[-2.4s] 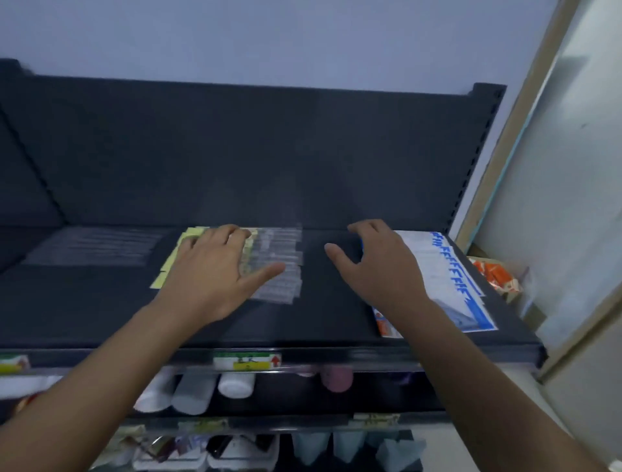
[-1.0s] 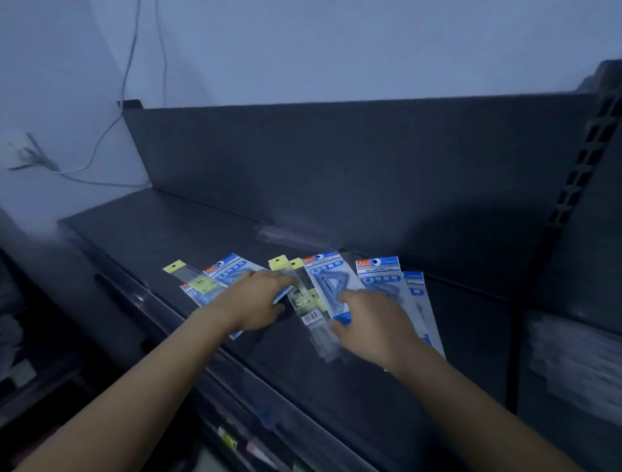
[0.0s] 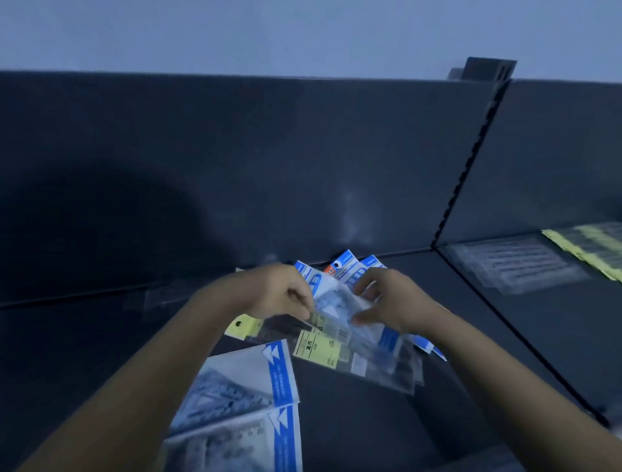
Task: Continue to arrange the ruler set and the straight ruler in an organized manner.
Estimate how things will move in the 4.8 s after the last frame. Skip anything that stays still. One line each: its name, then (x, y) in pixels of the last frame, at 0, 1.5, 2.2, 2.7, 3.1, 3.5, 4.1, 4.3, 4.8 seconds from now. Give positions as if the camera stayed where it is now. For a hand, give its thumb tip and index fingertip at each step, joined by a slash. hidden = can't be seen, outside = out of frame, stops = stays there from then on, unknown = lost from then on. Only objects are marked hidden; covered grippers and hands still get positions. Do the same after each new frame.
blue and white triangle ruler set pack: (348, 309) outside outside outside outside outside outside outside outside
straight ruler in yellow-label sleeve: (326, 323) (524, 281) outside outside outside outside outside outside hidden
left hand: (311, 313)/(313, 314) (517, 281)/(530, 280) outside outside outside outside outside outside outside
right hand: (352, 320)/(356, 293) outside outside outside outside outside outside outside outside

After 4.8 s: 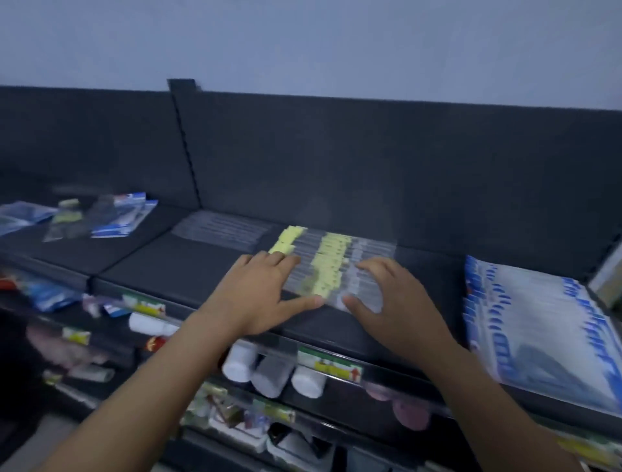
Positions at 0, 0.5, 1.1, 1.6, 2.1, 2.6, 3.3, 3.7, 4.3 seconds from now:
straight ruler in yellow-label sleeve: hidden (77, 221) (77, 221) (77, 221) (60, 211) (61, 167) (214, 222) (296, 284) (273, 284)
straight ruler in clear sleeve: hidden (97, 213) (97, 213) (97, 213) (97, 213) (88, 205) (193, 262) (253, 303) (201, 259)
left hand: (323, 299)/(304, 254) (74, 265)/(71, 237) (47, 220)/(38, 209) (51, 218)/(75, 214) (49, 214)/(48, 205) (66, 167)/(64, 168) (216, 218)/(223, 216) (295, 286)/(302, 276) (202, 257)/(202, 259)
right hand: (342, 293)/(352, 260) (123, 253)/(140, 230) (76, 216)/(93, 209) (80, 206)/(96, 211) (79, 215)/(97, 216) (88, 212)/(85, 208) (212, 268)/(208, 264) (279, 312)/(275, 305) (231, 264)/(231, 261)

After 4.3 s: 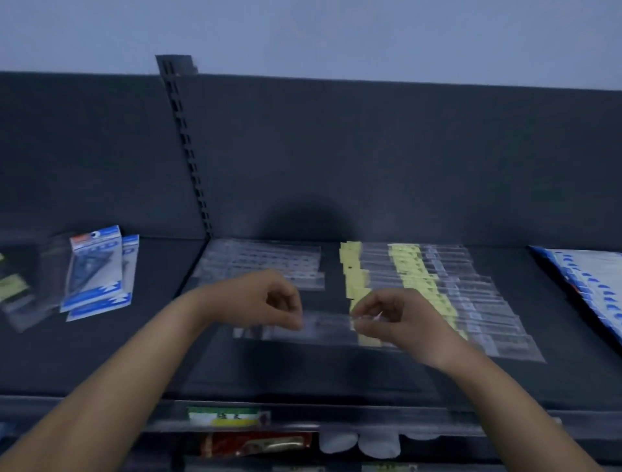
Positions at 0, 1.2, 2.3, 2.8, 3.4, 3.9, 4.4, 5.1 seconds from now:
blue and white triangle ruler set pack: (94, 268) (94, 268) (99, 264) (163, 317) outside (601, 377) outside outside
straight ruler in yellow-label sleeve: (10, 288) (10, 288) (3, 254) (117, 228) (414, 328) (437, 355) stops
straight ruler in clear sleeve: (311, 329) (208, 278) hidden hidden hidden hidden hidden hidden
left hand: (309, 324)/(303, 326) (42, 262)/(62, 247) outside (113, 229)/(114, 230) (408, 325)/(413, 316) (554, 320)/(536, 321) outside outside/(599, 292)
right hand: (354, 324)/(354, 321) (69, 273)/(101, 254) (101, 278)/(99, 275) (172, 331)/(174, 321) outside/(511, 469) outside/(621, 371) outside outside

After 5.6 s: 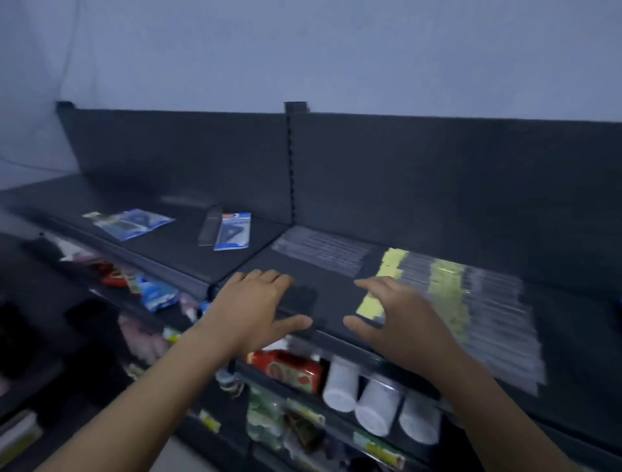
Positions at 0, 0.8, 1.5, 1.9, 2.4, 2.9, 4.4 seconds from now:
blue and white triangle ruler set pack: (233, 232) (233, 232) (232, 234) (227, 236) (234, 231) (282, 279) outside
straight ruler in clear sleeve: (211, 226) (211, 226) (216, 233) (208, 227) (243, 197) (308, 257) hidden
left hand: (313, 319)/(296, 279) (170, 234)/(190, 223) (202, 231)/(213, 223) (197, 224)/(201, 215) (231, 191)/(237, 189) (298, 256)/(304, 249) outside
right hand: (341, 314)/(350, 274) (212, 233)/(227, 231) (225, 238)/(239, 239) (222, 240)/(232, 243) (236, 235)/(241, 232) (297, 284)/(290, 279) outside

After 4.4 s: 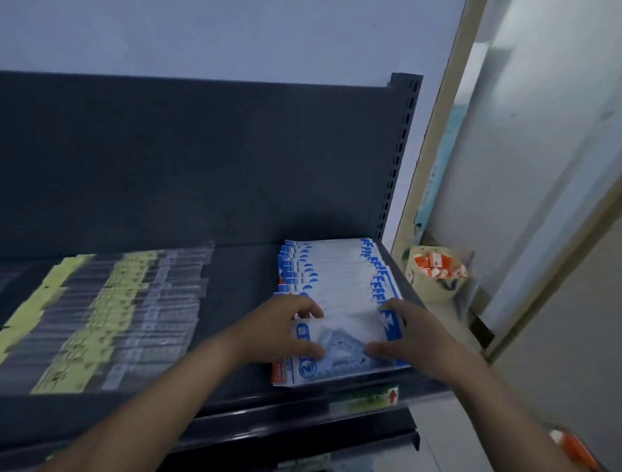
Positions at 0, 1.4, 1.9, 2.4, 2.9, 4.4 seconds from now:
left hand: (326, 353)/(324, 321) outside outside outside outside outside
right hand: (360, 348)/(374, 311) outside outside outside outside outside

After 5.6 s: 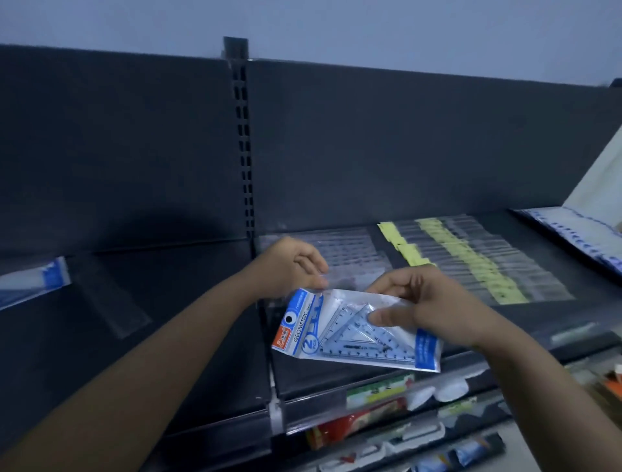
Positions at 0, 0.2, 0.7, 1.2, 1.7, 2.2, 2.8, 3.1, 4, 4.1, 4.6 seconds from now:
blue and white triangle ruler set pack: (356, 331) (398, 322) (533, 288) outside outside outside hidden hidden hidden hidden hidden
blue and white triangle ruler set pack: (19, 285) (19, 285) (19, 285) (19, 285) (19, 285) (19, 285) (19, 285) (19, 285) (19, 285) outside (10, 322)
straight ruler in clear sleeve: (326, 282) (342, 281) hidden hidden hidden hidden hidden hidden hidden hidden hidden
left hand: (325, 287)/(324, 276) (336, 286)/(332, 275) (516, 276)/(503, 275) outside outside outside/(560, 244) (267, 442)/(148, 412) outside outside outside outside
right hand: (366, 317)/(362, 304) (406, 315)/(400, 303) (535, 284)/(532, 274) outside outside outside/(614, 242) (316, 394)/(285, 328) (98, 419)/(85, 349) outside outside outside/(13, 283)

